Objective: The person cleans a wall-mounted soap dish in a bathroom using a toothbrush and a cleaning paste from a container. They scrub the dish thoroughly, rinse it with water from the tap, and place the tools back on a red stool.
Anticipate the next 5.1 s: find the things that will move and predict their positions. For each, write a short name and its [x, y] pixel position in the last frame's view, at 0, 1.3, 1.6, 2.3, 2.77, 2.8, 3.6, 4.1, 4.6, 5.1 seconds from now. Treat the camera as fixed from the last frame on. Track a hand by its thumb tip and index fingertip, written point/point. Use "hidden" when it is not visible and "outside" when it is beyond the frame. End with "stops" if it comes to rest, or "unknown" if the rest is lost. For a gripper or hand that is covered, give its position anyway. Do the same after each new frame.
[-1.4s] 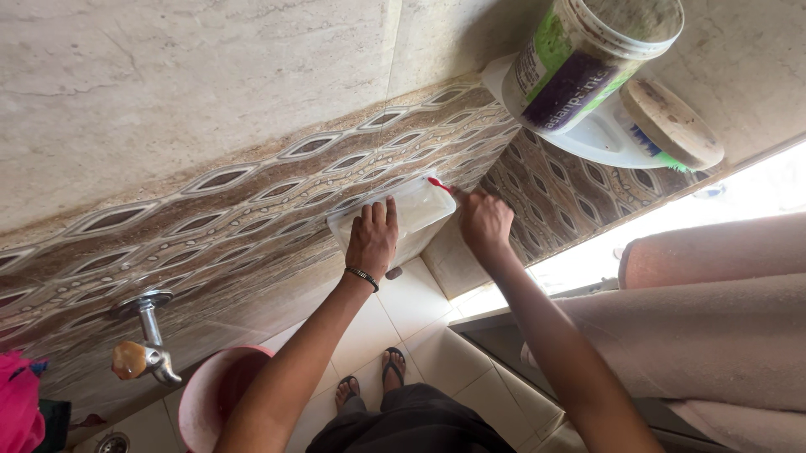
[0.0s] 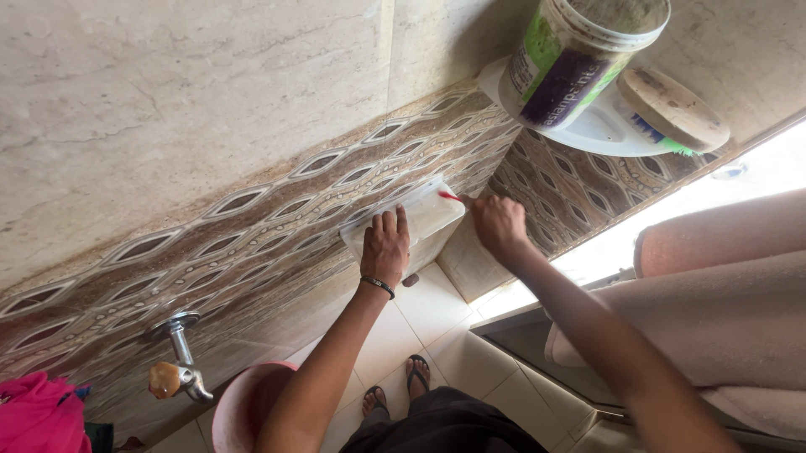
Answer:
red toothbrush: [456, 198] [435, 227] [427, 227] [449, 215] [442, 220] [431, 229] [455, 212] [437, 226] [426, 238] [413, 233]
left hand: [398, 240]/[397, 206] [398, 243]/[395, 206] [400, 243]/[394, 206] [398, 243]/[394, 209] [397, 244]/[394, 209] [397, 244]/[394, 209] [398, 247]/[393, 210] [407, 250]/[399, 210] [389, 273]/[393, 245] [384, 276]/[387, 255]
right hand: [480, 208]/[482, 211] [452, 237]/[445, 224] [443, 236]/[444, 232] [471, 231]/[465, 219] [457, 236]/[448, 220] [452, 241]/[441, 225] [468, 206]/[473, 208] [456, 219]/[455, 219] [453, 239]/[434, 235] [442, 241]/[424, 232]

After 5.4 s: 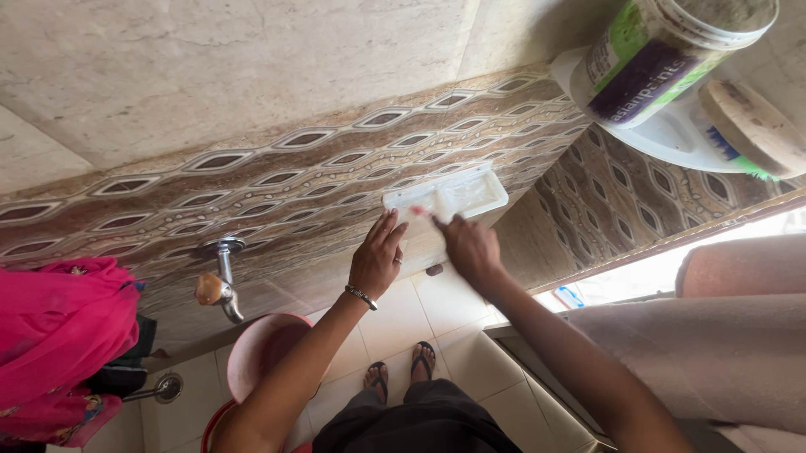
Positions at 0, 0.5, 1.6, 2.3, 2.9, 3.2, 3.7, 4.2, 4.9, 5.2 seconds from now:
red toothbrush: [428, 216] [441, 209] [428, 201] [467, 181] [473, 222] [478, 216] [472, 218] [462, 226] [454, 223] [451, 224]
left hand: [395, 245]/[402, 223] [385, 252]/[395, 230] [380, 243]/[382, 224] [402, 257]/[409, 232] [423, 226]/[427, 195] [425, 227]/[430, 196] [425, 224]/[431, 196] [430, 222]/[434, 199] [415, 227]/[425, 203] [416, 229]/[426, 203]
right hand: [456, 234]/[435, 216] [465, 228]/[443, 210] [458, 208]/[451, 206] [489, 179]/[486, 185] [485, 229]/[477, 222] [483, 219]/[475, 215] [481, 223]/[473, 216] [471, 229]/[461, 228] [458, 229]/[447, 231] [454, 226]/[442, 232]

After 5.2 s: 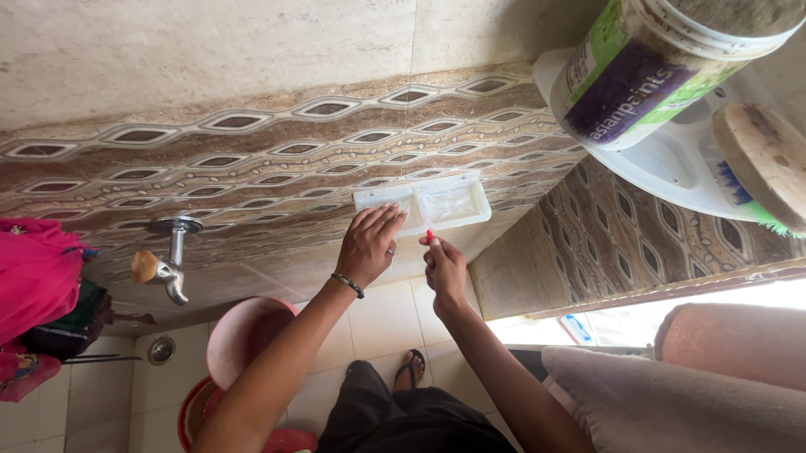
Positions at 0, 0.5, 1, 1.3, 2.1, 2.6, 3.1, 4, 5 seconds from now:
red toothbrush: [431, 237] [422, 233] [396, 249] [404, 249] [390, 242] [439, 221] [545, 206] [427, 264] [513, 307]
white paint tub with purple and green label: [659, 70] [659, 70] [659, 70] [659, 70] [659, 70] [659, 70] [659, 70] [440, 288] [523, 325]
left hand: [390, 237]/[404, 211] [368, 227]/[371, 202] [368, 233]/[371, 202] [365, 232]/[370, 203] [363, 232]/[371, 220] [387, 247]/[390, 212] [442, 248]/[450, 207] [390, 243]/[404, 212] [368, 176]/[403, 171]
right hand: [433, 240]/[421, 244] [425, 231]/[413, 235] [406, 258]/[393, 261] [411, 255]/[400, 258] [423, 264]/[413, 253] [457, 238]/[459, 233] [567, 209]/[578, 198] [456, 260]/[435, 238] [535, 320]/[522, 299]

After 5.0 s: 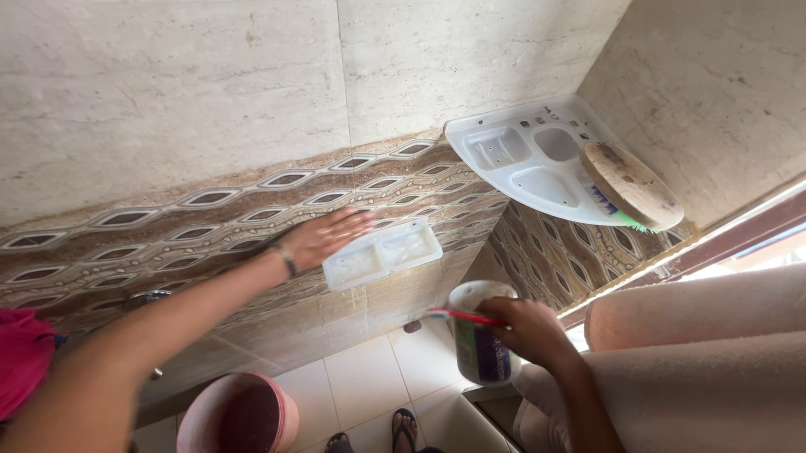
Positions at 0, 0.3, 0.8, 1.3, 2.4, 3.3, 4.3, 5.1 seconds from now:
red toothbrush: [471, 317] [417, 264] [488, 291] [453, 304] [465, 295] [443, 283] [444, 268] [481, 281]
white paint tub with purple and green label: [484, 333] [432, 279] [500, 307] [480, 326] [481, 310] [466, 306] [466, 306] [494, 312]
left hand: [336, 228]/[365, 220] [352, 203]/[391, 200] [400, 200]/[427, 167] [363, 252]/[380, 222] [370, 281]/[363, 257] [401, 268]/[394, 245] [446, 250]/[438, 221] [403, 255]/[415, 244]
right hand: [490, 324]/[477, 310] [445, 262]/[429, 253] [507, 303]/[496, 290] [471, 312]/[462, 303] [479, 305]/[478, 299] [459, 296]/[459, 288] [460, 279]/[459, 274] [492, 296]/[495, 291]

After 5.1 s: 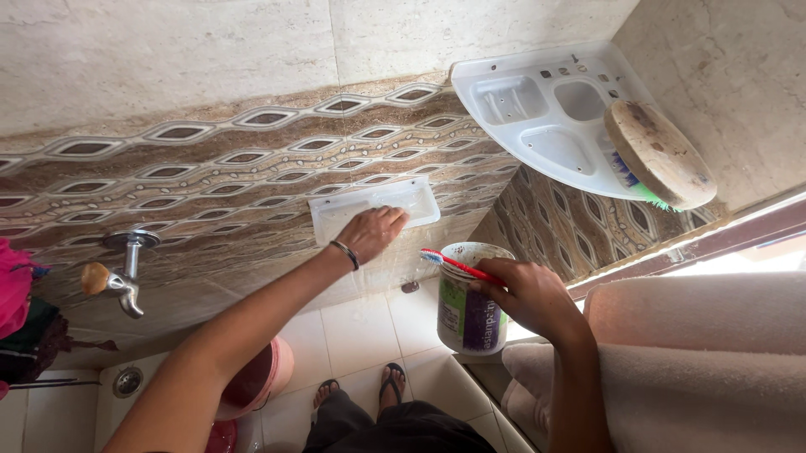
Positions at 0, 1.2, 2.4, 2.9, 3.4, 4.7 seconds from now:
red toothbrush: [463, 267] [460, 272] [442, 275] [446, 272] [435, 283] [404, 257]
white paint tub with purple and green label: [475, 302] [476, 302] [460, 289] [463, 289] [451, 296] [423, 248]
left hand: [387, 226]/[402, 214] [385, 231]/[405, 211] [356, 207]/[384, 196] [355, 216]/[377, 209] [388, 211]/[401, 208] [365, 197]/[388, 192]
right hand: [473, 285]/[479, 278] [470, 289]/[473, 280] [464, 286]/[462, 285] [468, 288]/[466, 282] [458, 297]/[454, 292] [431, 269]/[424, 264]

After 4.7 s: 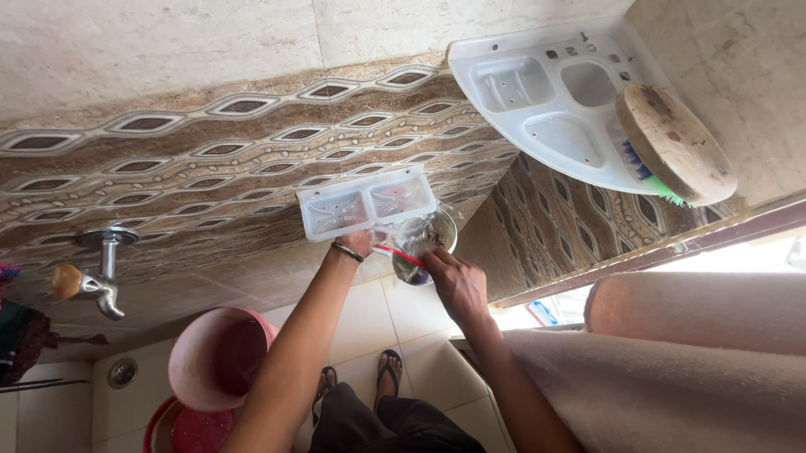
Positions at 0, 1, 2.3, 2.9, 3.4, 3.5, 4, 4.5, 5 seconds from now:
red toothbrush: [403, 255] [434, 323] [353, 297] [385, 296] [379, 292] [378, 293] [386, 313] [342, 303] [424, 203]
white paint tub with purple and green label: [423, 247] [443, 322] [370, 277] [399, 294] [390, 292] [390, 294] [400, 317] [369, 323] [418, 216]
left hand: [364, 191]/[389, 185] [281, 232]/[313, 216] [310, 220]/[330, 214] [312, 213]/[340, 204] [296, 213]/[322, 206] [297, 215]/[324, 207] [310, 203]/[311, 204] [325, 200]/[330, 204] [324, 204]/[318, 209]
right hand: [431, 268]/[423, 263] [454, 335]/[451, 327] [381, 298]/[370, 294] [409, 307]/[402, 301] [400, 303]/[395, 294] [399, 306]/[394, 297] [409, 322]/[404, 317] [369, 308]/[361, 297] [442, 221]/[441, 224]

